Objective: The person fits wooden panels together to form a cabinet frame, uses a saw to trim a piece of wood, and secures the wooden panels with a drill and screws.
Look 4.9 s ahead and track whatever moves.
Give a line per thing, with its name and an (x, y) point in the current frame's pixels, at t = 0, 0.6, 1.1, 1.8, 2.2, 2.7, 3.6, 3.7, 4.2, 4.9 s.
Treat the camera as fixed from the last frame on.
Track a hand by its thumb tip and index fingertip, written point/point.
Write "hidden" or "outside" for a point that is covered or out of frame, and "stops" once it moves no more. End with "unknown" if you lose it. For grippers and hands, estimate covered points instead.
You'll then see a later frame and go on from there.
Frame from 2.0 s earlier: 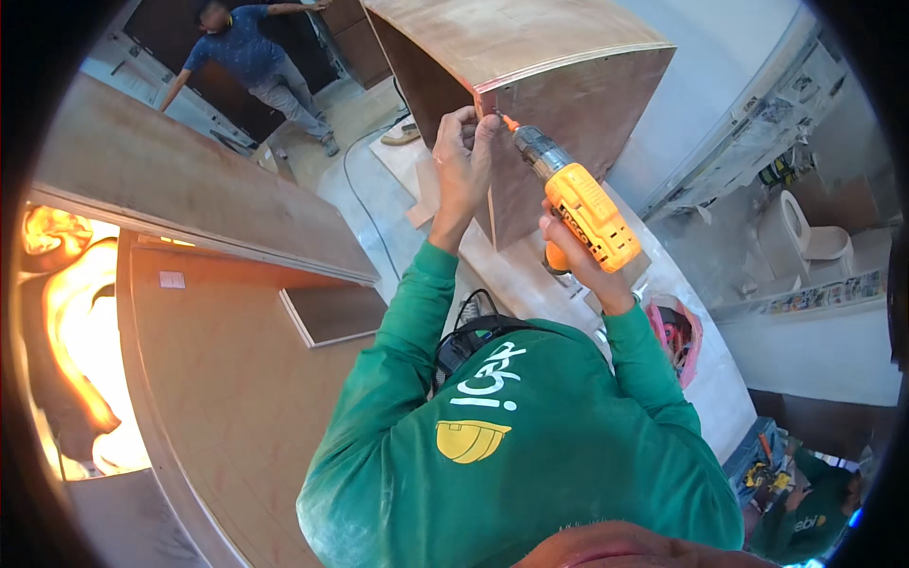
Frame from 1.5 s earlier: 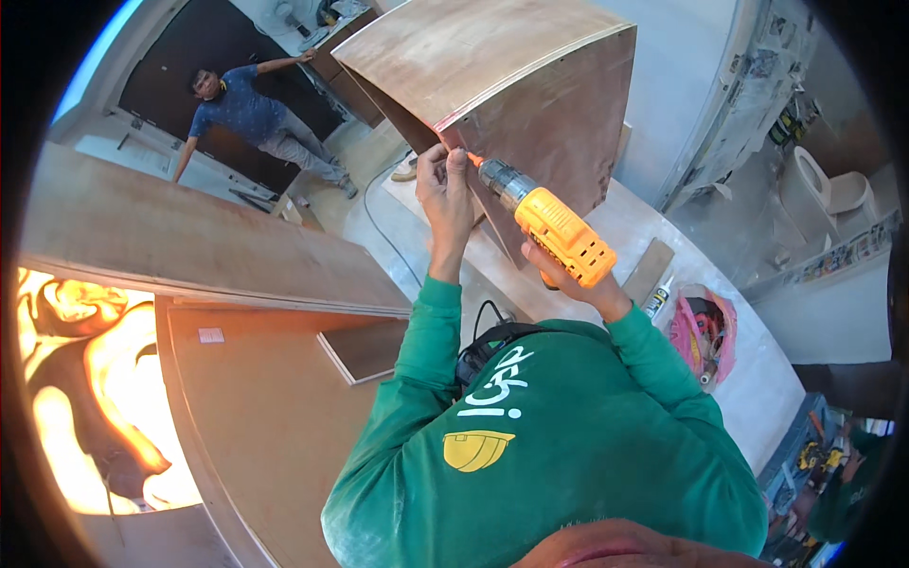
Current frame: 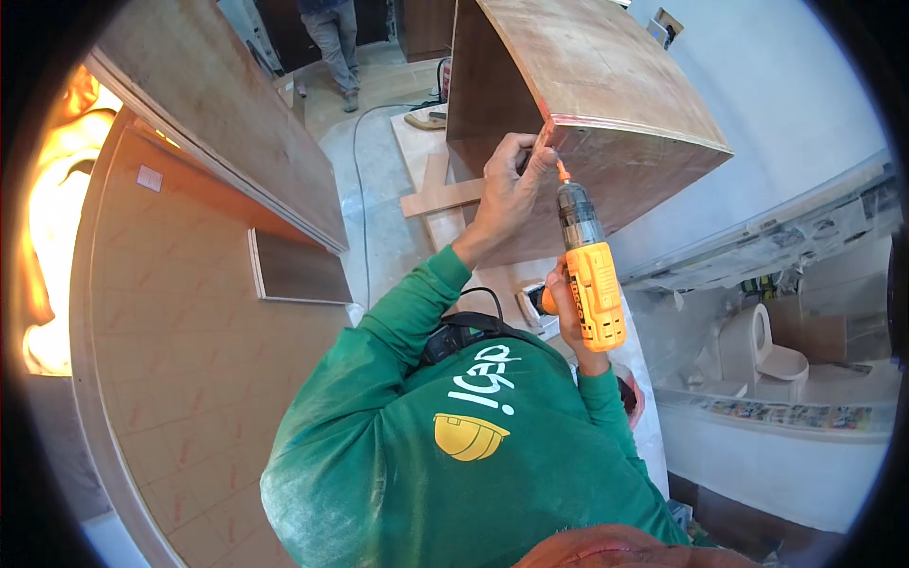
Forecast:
orange cordless drill: (589, 277) (584, 281) (570, 278) (561, 291) (587, 295) (598, 292) (585, 297) stops
left hand: (552, 153)/(544, 147) (457, 37)/(455, 50) outside (503, 16)/(484, 6) (504, 13)/(500, 12) (514, 18)/(503, 14) (508, 20)/(505, 18) stops
right hand: (552, 275)/(558, 263) (551, 282)/(559, 269) (537, 285)/(553, 257) (534, 290)/(551, 264) (548, 291)/(554, 277) (557, 285)/(558, 281) (549, 295)/(557, 282) (550, 294)/(558, 279) stops

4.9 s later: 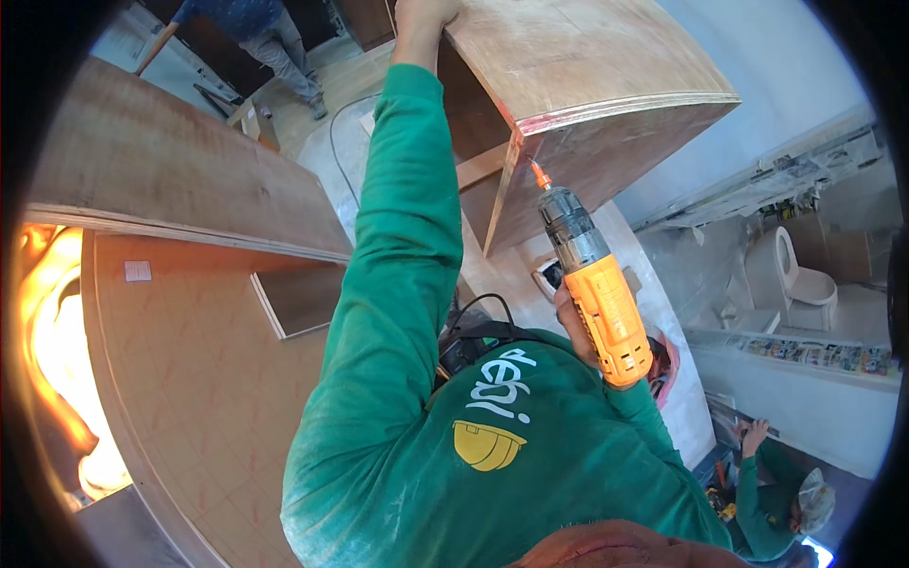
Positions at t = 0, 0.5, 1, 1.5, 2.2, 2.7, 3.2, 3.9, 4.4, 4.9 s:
orange cordless drill: (598, 298) (598, 292) (602, 291) (601, 285) (603, 281) (603, 291) (650, 370) (613, 372) (559, 372) (483, 372)
left hand: outside outside outside outside outside outside outside (505, 164)/(493, 151) (531, 166)/(514, 138) (534, 182)/(530, 149)
right hand: (562, 296)/(566, 283) (560, 289)/(564, 277) (561, 289)/(565, 277) (569, 278)/(573, 264) (565, 281)/(571, 267) (571, 288)/(578, 268) (614, 366)/(625, 349) (585, 381)/(588, 363) (529, 382)/(539, 366) (466, 375)/(482, 365)

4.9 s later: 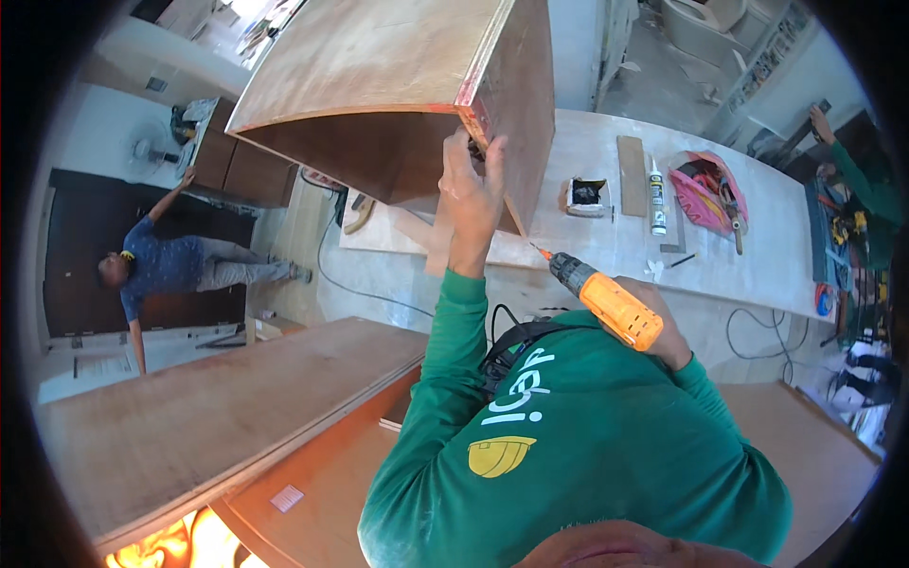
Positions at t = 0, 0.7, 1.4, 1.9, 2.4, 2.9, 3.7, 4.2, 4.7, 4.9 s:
orange cordless drill: (611, 304) (592, 293) (639, 274) (684, 328) (670, 283) (660, 231) (665, 262) (670, 258) (645, 197) (636, 191)
long plywood strip: (440, 239) (440, 239) (440, 239) (453, 207) (378, 247) (356, 196) (351, 129) (354, 141) (357, 137) (357, 134)
left hand: (501, 144)/(473, 127) (500, 298)/(495, 281) (468, 274)/(445, 262) (435, 239)/(451, 231) (343, 301)/(349, 265) (286, 221)/(303, 196) (330, 151)/(333, 146) (328, 143)/(328, 135) (324, 138)/(311, 119) (329, 138)/(318, 119)
right hand: (602, 319)/(605, 300) (587, 311)/(585, 292) (631, 294)/(627, 273) (668, 351)/(670, 341) (658, 305)/(653, 288) (642, 251)/(636, 233) (640, 282)/(638, 257) (645, 279)/(641, 254) (619, 226)/(605, 198) (611, 226)/(596, 197)

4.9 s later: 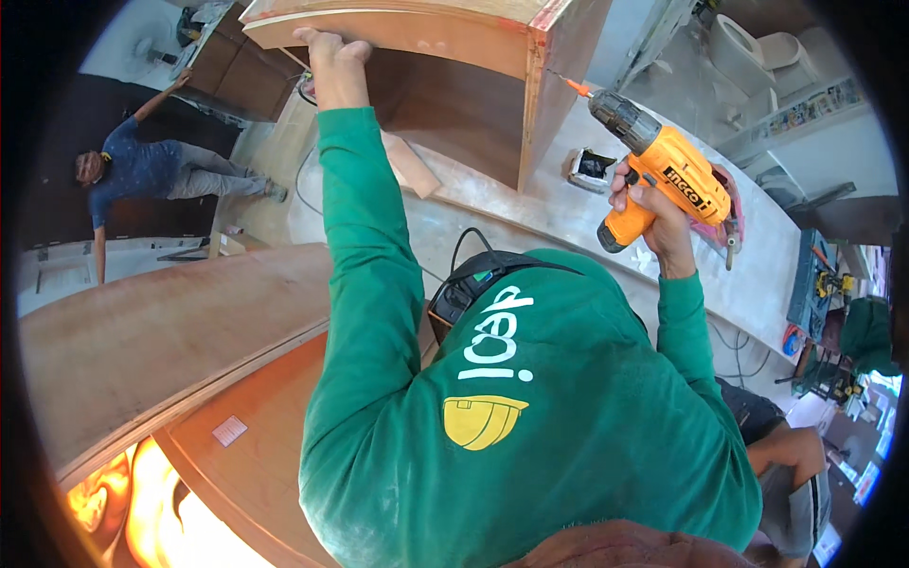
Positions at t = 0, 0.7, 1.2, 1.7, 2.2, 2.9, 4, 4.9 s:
orange cordless drill: (668, 168) (659, 170) (659, 178) (678, 216) (652, 194) (627, 157) (632, 176) (622, 174)
long plywood strip: (391, 34) (388, 37) (391, 143) (469, 157) (489, 146) stops
left hand: (355, 36)/(349, 16) (332, 47)/(335, 26) (345, 133)/(365, 130) (481, 169)/(467, 171) (450, 110)/(447, 94) outside outside outside
right hand: (634, 193)/(624, 162) (627, 197)/(613, 168) (622, 199)/(613, 170) (632, 233)/(628, 209) (619, 206)/(612, 187) (607, 182)/(604, 158) (613, 189)/(609, 163) (604, 184)/(600, 158)

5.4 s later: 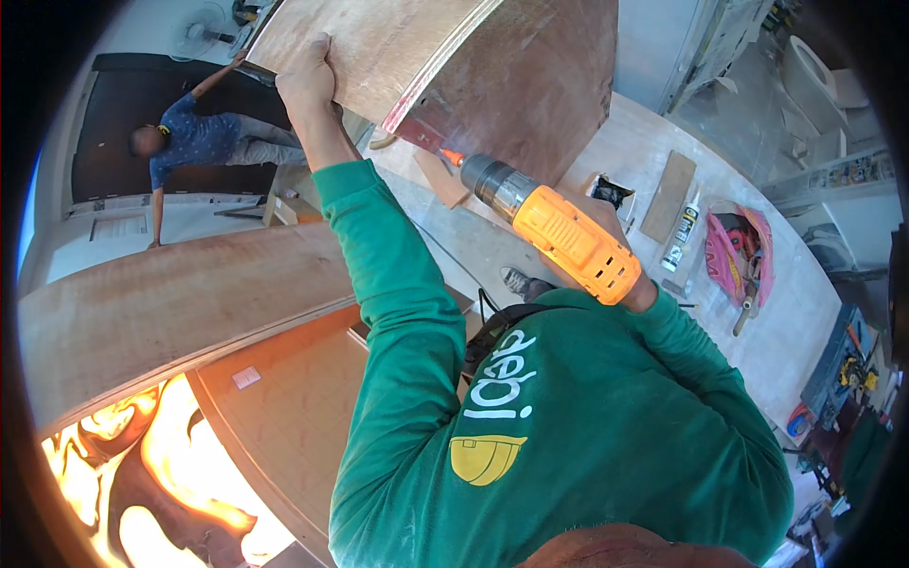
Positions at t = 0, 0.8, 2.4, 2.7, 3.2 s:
orange cordless drill: (562, 237) (554, 230) (580, 211) (588, 218) (680, 275)
left hand: (327, 35)/(314, 44) (325, 35)/(317, 44) (336, 34)/(334, 38) (337, 33)/(337, 35) (313, 49)/(321, 32)
right hand: (537, 241)/(546, 220) (536, 236)/(550, 215) (551, 226)/(545, 200) (562, 226)/(560, 201) (651, 298)/(647, 277)

